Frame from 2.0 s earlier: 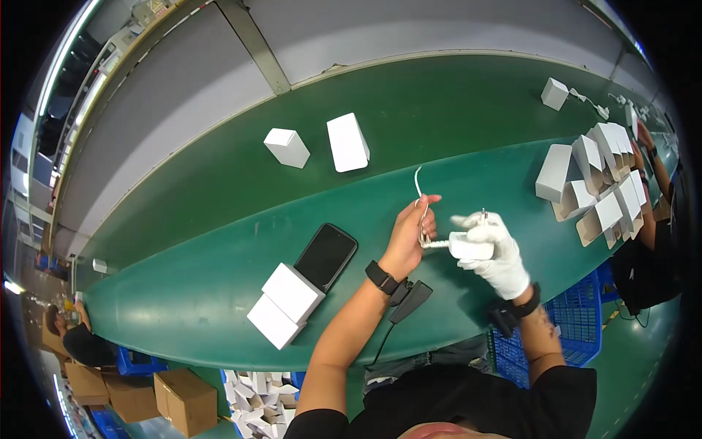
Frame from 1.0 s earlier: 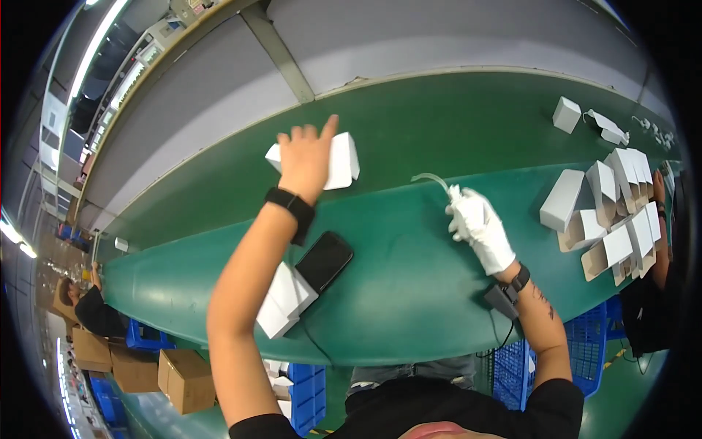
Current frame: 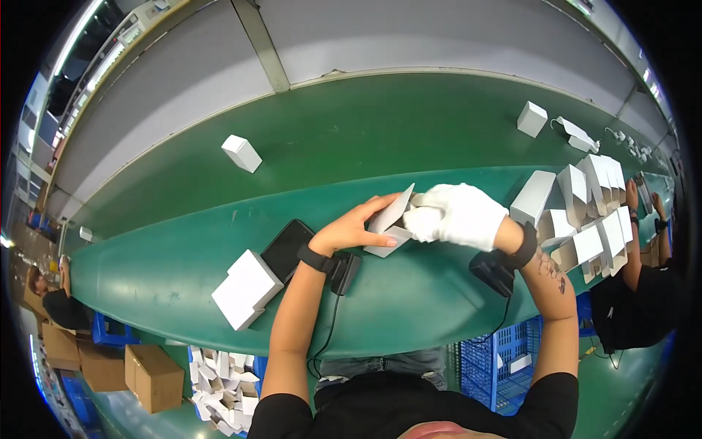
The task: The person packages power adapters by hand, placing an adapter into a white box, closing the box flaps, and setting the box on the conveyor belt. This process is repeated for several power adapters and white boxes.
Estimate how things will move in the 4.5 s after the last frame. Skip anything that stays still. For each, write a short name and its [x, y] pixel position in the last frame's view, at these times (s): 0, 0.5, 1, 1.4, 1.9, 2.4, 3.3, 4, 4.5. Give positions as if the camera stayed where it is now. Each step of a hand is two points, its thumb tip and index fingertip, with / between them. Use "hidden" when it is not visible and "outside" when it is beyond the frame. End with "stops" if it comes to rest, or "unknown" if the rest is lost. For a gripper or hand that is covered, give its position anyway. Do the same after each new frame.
white power adapter with cable: [419, 218] [391, 207] [393, 191] hidden hidden hidden hidden hidden hidden
white cardboard box: [388, 228] [380, 227] [391, 202] [394, 205] [403, 219] [404, 221] [397, 232] [399, 236] [394, 234]
left hand: [393, 251]/[403, 199] [388, 231]/[395, 188] [382, 203]/[368, 174] [392, 210]/[393, 183] [406, 218]/[400, 195] [419, 235]/[404, 191] [412, 239]/[407, 201] stops
right hand: [422, 227]/[415, 210] [396, 222]/[385, 204] [392, 214]/[413, 175] [399, 211]/[410, 178] [415, 198]/[420, 169] [412, 208]/[412, 194] [417, 212]/[413, 198] [417, 221]/[419, 198] [410, 227]/[415, 195]

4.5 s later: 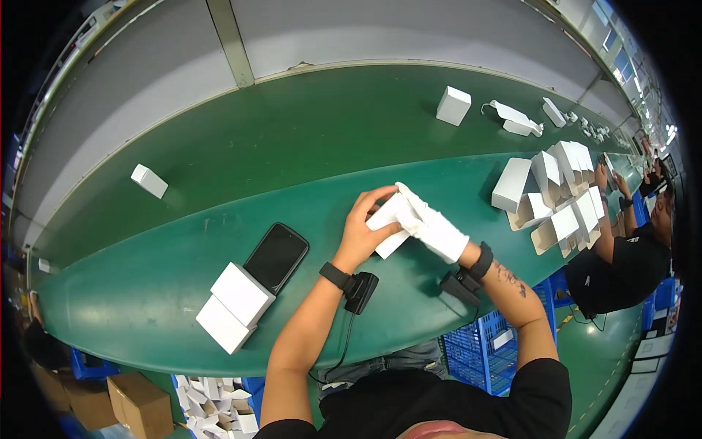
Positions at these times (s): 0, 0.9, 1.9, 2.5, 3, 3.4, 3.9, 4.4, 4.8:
white cardboard box: [389, 225] [398, 211] [411, 209] [418, 200] [432, 206] [446, 219] [439, 220] [422, 212] [430, 216]
left hand: [403, 228]/[398, 192] [400, 209]/[386, 178] [415, 235]/[397, 188] [421, 226]/[396, 175] [410, 221]/[421, 186] [422, 216]/[432, 213] [425, 219]/[436, 214] [411, 222]/[422, 195] [415, 250]/[414, 199]
right hand: [403, 216]/[402, 183] [409, 191]/[397, 176] [414, 222]/[399, 198] [420, 222]/[414, 186] [401, 232]/[419, 176] [402, 236]/[415, 181] [402, 232]/[414, 179] [401, 235]/[414, 178] [404, 235]/[412, 188]

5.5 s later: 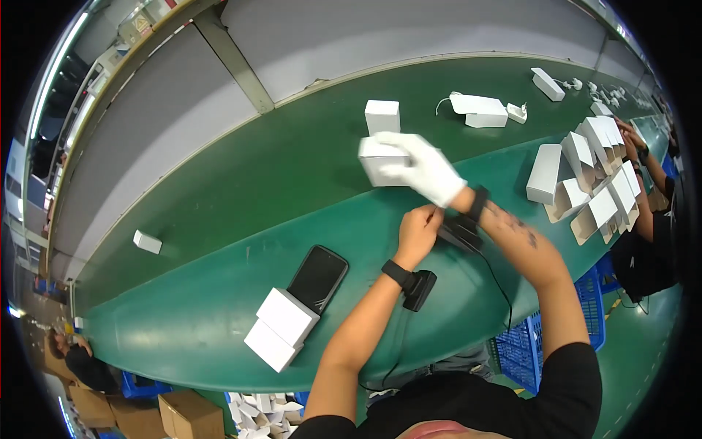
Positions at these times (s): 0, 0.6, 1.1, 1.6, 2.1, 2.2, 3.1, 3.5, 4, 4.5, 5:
white cardboard box: [383, 162] [293, 148] [269, 159] stops
white power adapter with cable: [517, 113] [517, 113] [517, 113] [498, 113] [462, 79] [459, 60] [385, 230] [399, 202] [425, 98] [380, 211] [392, 245]
white cardboard box: [482, 111] [482, 111] [482, 111] [482, 111] [482, 111] [482, 111] [482, 111] [482, 111] [482, 111] [400, 174] [418, 178]
left hand: [432, 205]/[433, 218] [442, 207]/[440, 214] [438, 202]/[435, 218] [447, 198]/[444, 216] [444, 199]/[443, 217] [450, 199]/[448, 216] [394, 173]/[425, 178] [390, 175]/[426, 167] [403, 172]/[415, 165] [383, 170]/[400, 162] [430, 201]/[397, 164]
right hand: [389, 172]/[380, 135] [308, 151]/[296, 128] [504, 117]/[510, 95] [501, 123]/[509, 112] [471, 80]/[485, 77] [474, 60]/[487, 55] [430, 213]/[419, 202] [414, 210]/[418, 183] [435, 94]/[435, 91] [441, 194]/[436, 181] [485, 221]/[474, 176]

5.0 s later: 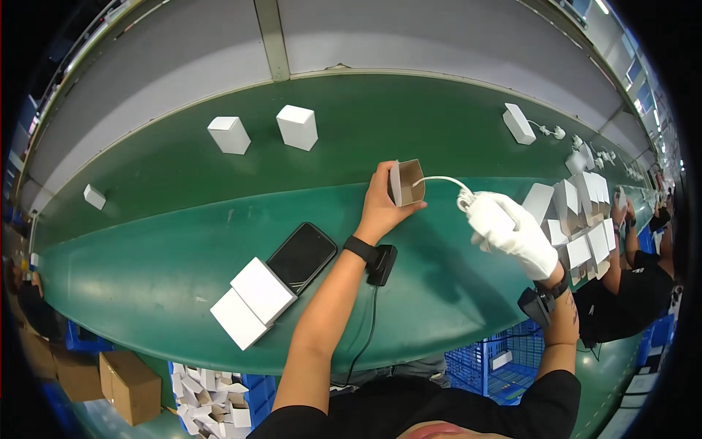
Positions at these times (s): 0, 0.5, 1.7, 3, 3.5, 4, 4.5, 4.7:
white power adapter with cable: [478, 211] [455, 194] [432, 172] [436, 178] [444, 177] hidden hidden hidden
white cardboard box: [407, 183] [433, 199] [424, 185] [437, 187] [442, 185] [451, 188] [456, 192] [460, 193]
left hand: [423, 205]/[400, 164] [438, 227]/[433, 178] [421, 192]/[408, 163] [442, 184]/[443, 181] [448, 194]/[438, 160] [449, 197]/[452, 182] [453, 183]/[447, 167] [456, 177]/[451, 164]
right hand: [489, 227]/[478, 188] [447, 210]/[440, 189] [420, 201]/[432, 167] [436, 200]/[449, 166] [446, 195]/[455, 169] [452, 193]/[465, 165] [458, 196]/[461, 169] [463, 197]/[469, 172]

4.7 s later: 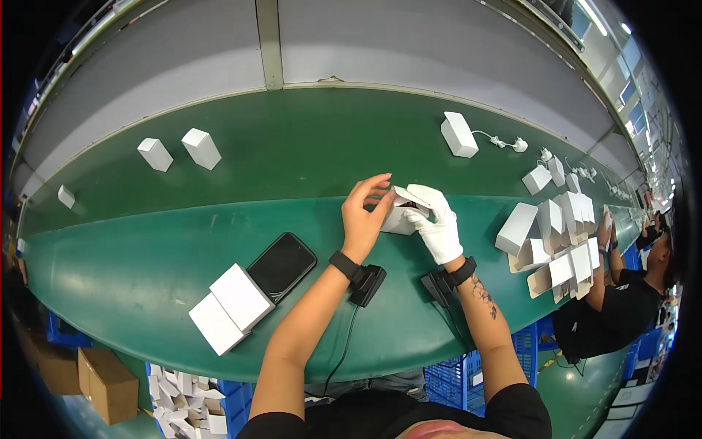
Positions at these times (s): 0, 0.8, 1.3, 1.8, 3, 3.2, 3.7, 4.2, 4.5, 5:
white cardboard box: [404, 211] [417, 207] [426, 216] [434, 218] [460, 220] [473, 202] [387, 122] [405, 131] stops
left hand: [395, 194]/[390, 180] [417, 219]/[410, 180] [432, 219]/[420, 186] [440, 218]/[428, 190] [452, 219]/[447, 189] [449, 195]/[441, 176] [448, 211]/[445, 196] [452, 207]/[454, 202] [455, 209]/[457, 206] [462, 208]/[464, 205]
right hand: [406, 215]/[412, 189] [425, 210]/[423, 187] [435, 202]/[429, 183] [443, 206]/[437, 187] [459, 220]/[457, 186] [464, 195]/[458, 164] [366, 118]/[367, 95] [497, 114]/[508, 116] [513, 121]/[520, 121] [520, 108]/[520, 104]

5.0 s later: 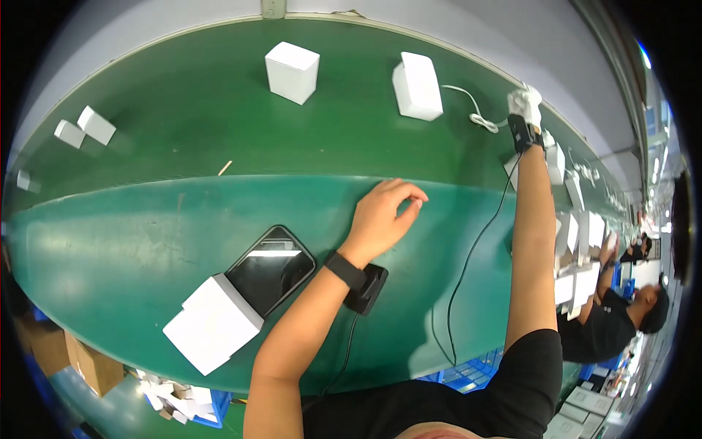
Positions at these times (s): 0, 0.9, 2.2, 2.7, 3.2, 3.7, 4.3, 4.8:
white power adapter with cable: [518, 105] [462, 236] [581, 270] [557, 298] [519, 279] [512, 232] hidden hidden
white cardboard box: [418, 87] [418, 87] [480, 258] [479, 269] [486, 273] [473, 229] [474, 229] [473, 235]
left hand: [422, 202]/[425, 198] [436, 183]/[456, 177] [450, 280]/[466, 217] [478, 298]/[471, 236] [468, 303]/[479, 237] [454, 227]/[435, 187] [455, 241]/[466, 211] [452, 234]/[453, 206]
right hand: [522, 88]/[522, 84] [425, 228]/[438, 204] [549, 266]/[517, 232] [512, 283]/[508, 254] [479, 282]/[476, 266] [456, 242]/[463, 203] [456, 238]/[468, 200] [464, 234]/[463, 207]

